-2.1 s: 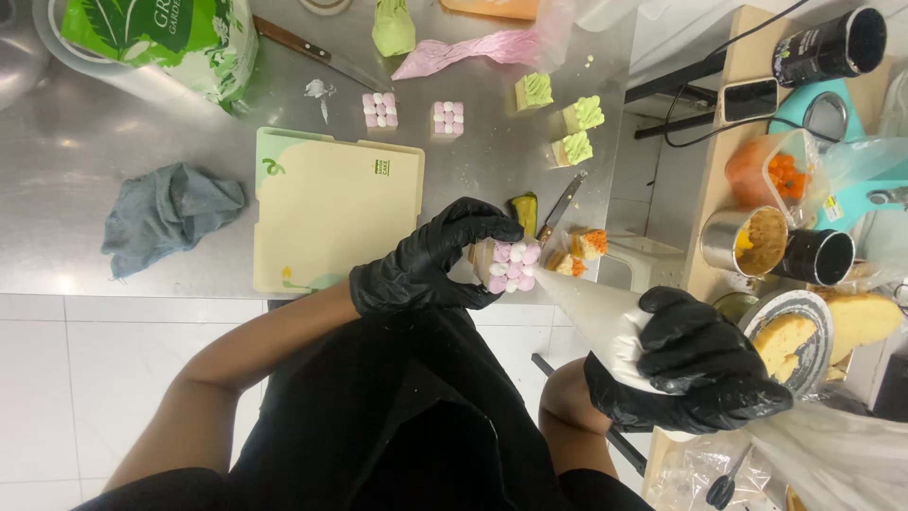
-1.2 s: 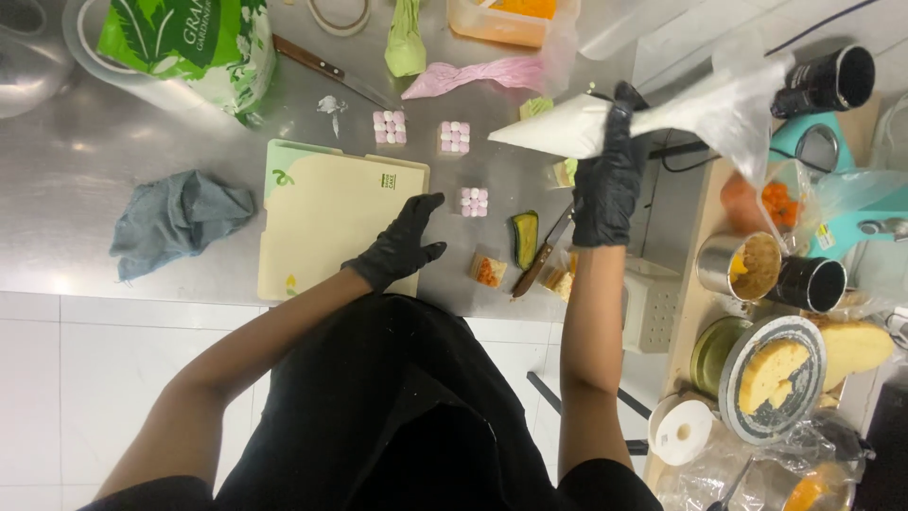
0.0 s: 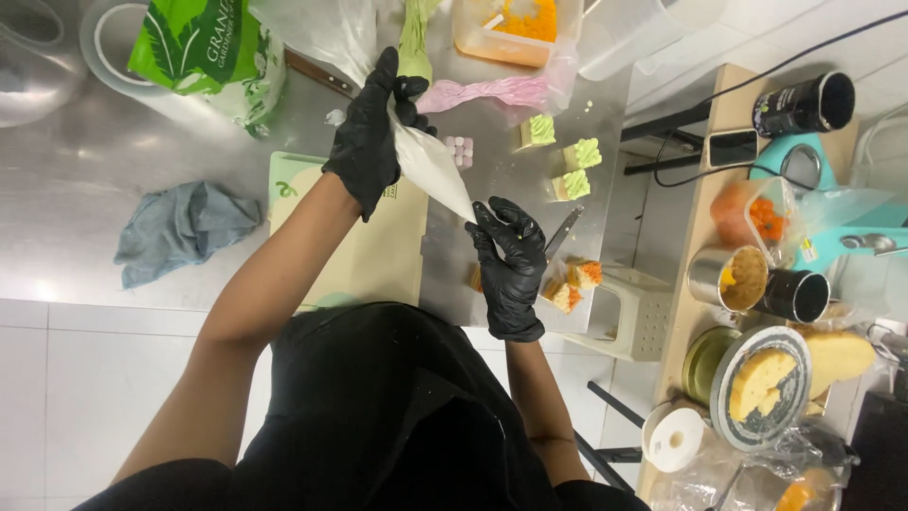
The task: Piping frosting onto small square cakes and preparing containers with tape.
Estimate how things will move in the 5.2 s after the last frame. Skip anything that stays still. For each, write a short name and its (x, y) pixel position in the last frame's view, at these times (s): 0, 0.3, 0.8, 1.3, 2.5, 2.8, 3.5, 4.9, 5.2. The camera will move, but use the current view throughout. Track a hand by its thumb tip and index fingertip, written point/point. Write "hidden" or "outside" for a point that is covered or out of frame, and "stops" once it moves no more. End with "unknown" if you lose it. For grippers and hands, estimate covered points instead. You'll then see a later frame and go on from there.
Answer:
white piping bag: (416, 153) (433, 203) (390, 84) (364, 54) stops
roll of white tape: (382, 10) (382, 10) (382, 10) (382, 10) outside (187, 74) hidden (163, 389) (144, 401)
cream takeaway container with green print: (355, 238) (355, 238) (355, 238) (364, 224) (364, 228) (386, 228) stops
blue-grey cloth: (182, 230) (182, 230) (182, 230) (182, 230) (182, 230) (182, 230) (137, 243) (174, 235) (174, 235)
left hand: (390, 54)/(412, 92) (447, 125)/(463, 161) (390, 32)/(402, 40) (374, 155)/(384, 151) (281, 190)/(261, 150) (311, 146)/(300, 88) (134, 392)/(137, 371) (348, 304)/(345, 303) (337, 298)/(345, 316)
right hand: (470, 232)/(480, 208) (459, 255)/(465, 238) (410, 271)/(415, 252) (412, 278)/(424, 237) outside (384, 77)/(390, 7) (185, 230)/(173, 219) (360, 240)/(359, 235) (359, 195)/(353, 194)

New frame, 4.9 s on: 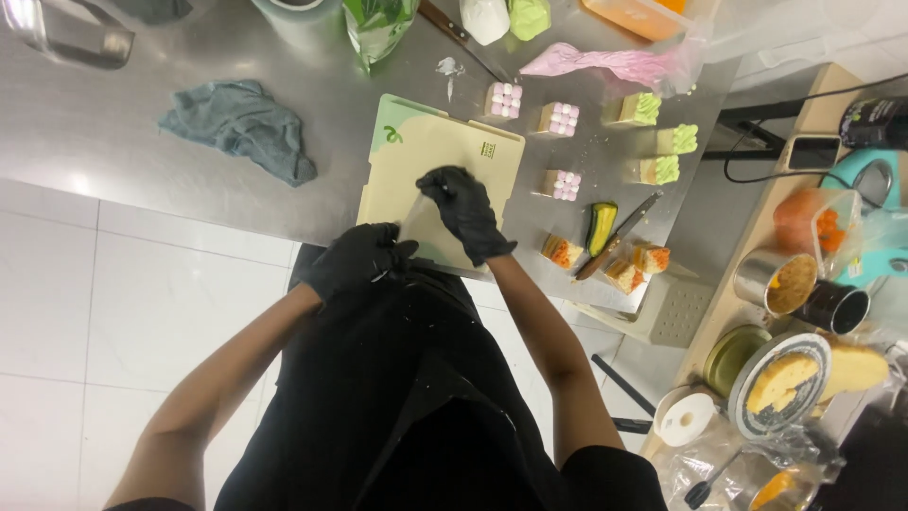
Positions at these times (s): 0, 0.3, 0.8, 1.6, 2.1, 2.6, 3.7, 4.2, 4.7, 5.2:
cream takeaway container with green print: (437, 185) (437, 185) (437, 185) (437, 185) (418, 185) (419, 184) (414, 173) (412, 179) (407, 183) (414, 146)
left hand: (411, 247)/(401, 246) (398, 240)/(395, 260) (398, 235)/(391, 259) (388, 239)/(384, 248) (383, 234)/(382, 240) (385, 230)/(382, 239) (354, 191)/(332, 198) (341, 193)/(332, 192) (349, 197)/(336, 198) (357, 201)/(339, 195)
right hand: (424, 187)/(425, 182) (426, 143)/(422, 140) (423, 135)/(415, 130) (407, 142)/(402, 129) (392, 195)/(394, 140) (383, 207)/(391, 129) (389, 134)/(414, 83) (375, 174)/(384, 155) (355, 189)/(378, 166) (480, 251)/(460, 243)

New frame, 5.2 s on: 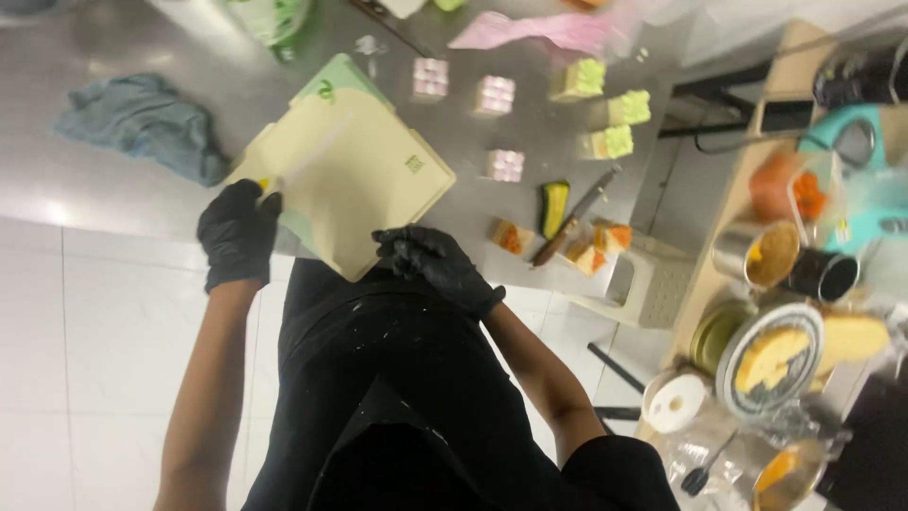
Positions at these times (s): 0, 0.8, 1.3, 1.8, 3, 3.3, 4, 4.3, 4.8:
roll of white tape: hidden (290, 182) hidden hidden (338, 141) (339, 153) (342, 178) stops
black-handled scissors: (705, 467) (705, 467) (696, 428) (702, 393) (399, 167) (446, 89) (466, 13) stops
left hand: (281, 200)/(262, 194) (312, 170)/(309, 161) unknown
right hand: (405, 248)/(385, 240) (651, 453)/(651, 448) (677, 436)/(697, 440) (699, 414)/(679, 382) (420, 178)/(401, 188) (443, 124)/(419, 119) (459, 63)/(462, 39) (456, 67)/(464, 39) (452, 71)/(463, 43)

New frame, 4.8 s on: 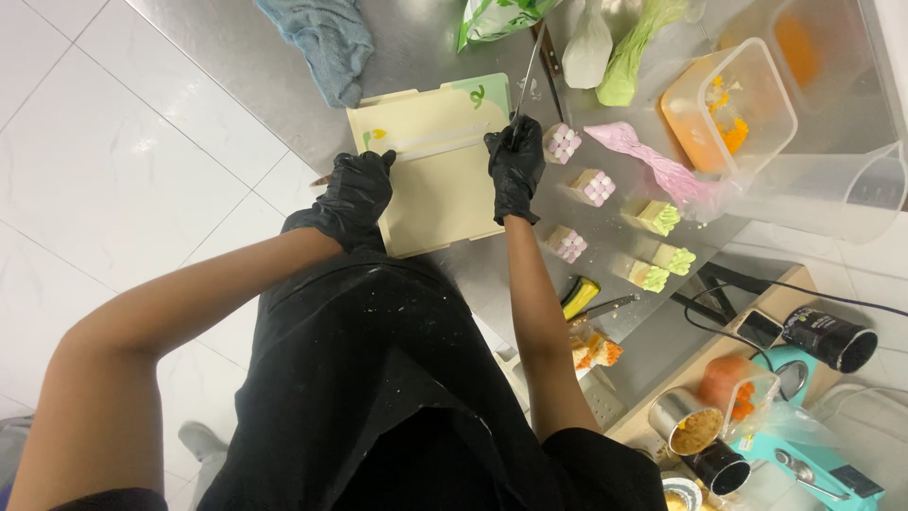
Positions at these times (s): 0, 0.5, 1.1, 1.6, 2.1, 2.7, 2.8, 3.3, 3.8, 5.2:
roll of white tape: (331, 180) (327, 175) (323, 176) hidden hidden (348, 188) (345, 187) (322, 181) (323, 185) hidden
black-handled scissors: (521, 99) (525, 109) (429, 218) (416, 209) (411, 210) (491, 152) (503, 149) (520, 107) (515, 100) (469, 175)
left hand: (383, 156)/(359, 176) (372, 173)/(378, 150) (381, 155)/(370, 160) (356, 159)/(363, 139) (340, 162)/(365, 133) (417, 212)/(432, 178) (406, 210)/(422, 175) (363, 185)/(379, 156) (362, 192)/(374, 163) (384, 176)/(376, 172)
right hand: (488, 135)/(510, 120) (494, 135)/(528, 123) (441, 232)/(420, 238) (430, 219)/(401, 229) (421, 226)/(402, 227) (447, 198)/(467, 162) (459, 185)/(481, 154) (487, 133)/(507, 111) (476, 136)/(501, 122) (452, 201)/(467, 175)

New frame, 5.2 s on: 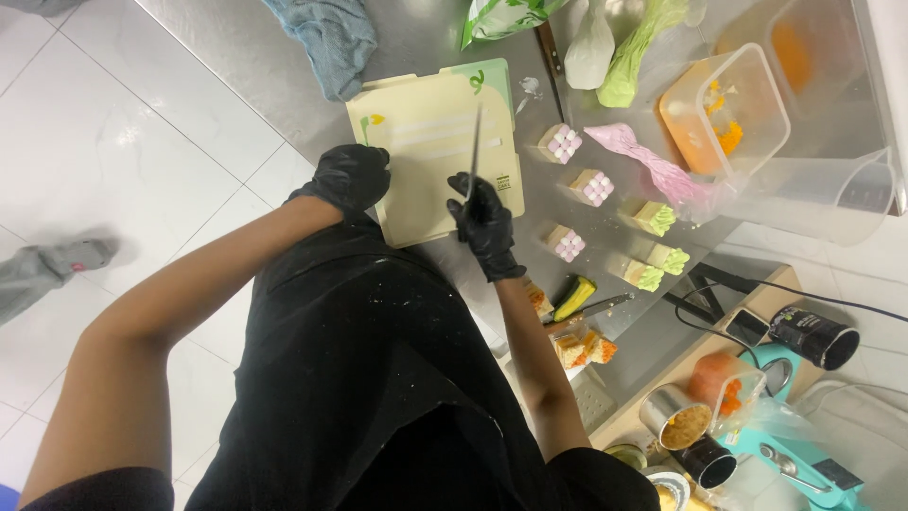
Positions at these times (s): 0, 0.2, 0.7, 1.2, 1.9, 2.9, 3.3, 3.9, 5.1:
roll of white tape: hidden hidden (381, 160) (396, 144) (403, 182) (502, 172) (506, 183) (516, 186) (487, 162)
black-handled scissors: (472, 170) (441, 178) (459, 193) (445, 255) (494, 272) (467, 254) (491, 258) (506, 264) (580, 267)
left hand: (385, 170)/(376, 166) (389, 173)/(379, 169) (383, 169)/(387, 158) (406, 155)/(392, 146) (441, 195)/(434, 186) (499, 182)/(499, 170) (506, 195)/(502, 182) (518, 203)/(520, 187) (500, 204)/(495, 187)
right hand: (454, 197)/(470, 171) (428, 204)/(442, 179) (452, 226)/(457, 197) (449, 283)/(449, 265) (476, 256)/(487, 263) (472, 274)/(449, 254) (496, 277)/(467, 251) (517, 288)/(485, 253) (552, 271)/(566, 267)

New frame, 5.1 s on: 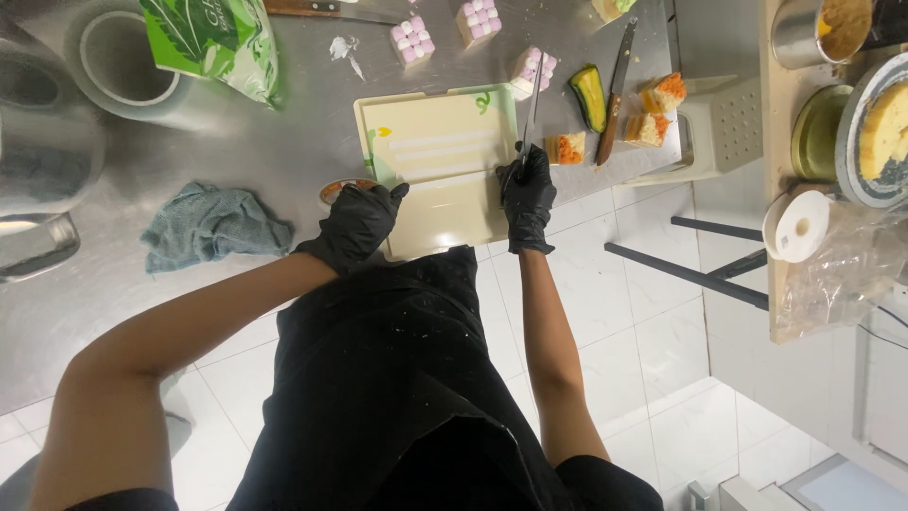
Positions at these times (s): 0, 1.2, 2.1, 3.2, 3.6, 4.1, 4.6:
roll of white tape: (345, 194) (336, 193) hidden (384, 183) (429, 241) (376, 210) (339, 189)
black-handled scissors: (528, 131) (546, 142) (435, 240) (452, 234) (494, 187) (517, 141) (521, 138)
left hand: (394, 199)/(376, 195) (379, 190)/(378, 182) (370, 176)/(363, 176) (392, 197)/(392, 178) (428, 253)/(446, 223) (388, 199)/(403, 180) (396, 195)/(371, 202)
right hand: (512, 165)/(518, 146) (515, 173)/(533, 156) (450, 256)/(429, 254) (453, 245)/(429, 235) (451, 227)/(462, 194) (505, 172)/(508, 155) (508, 169)/(513, 153)

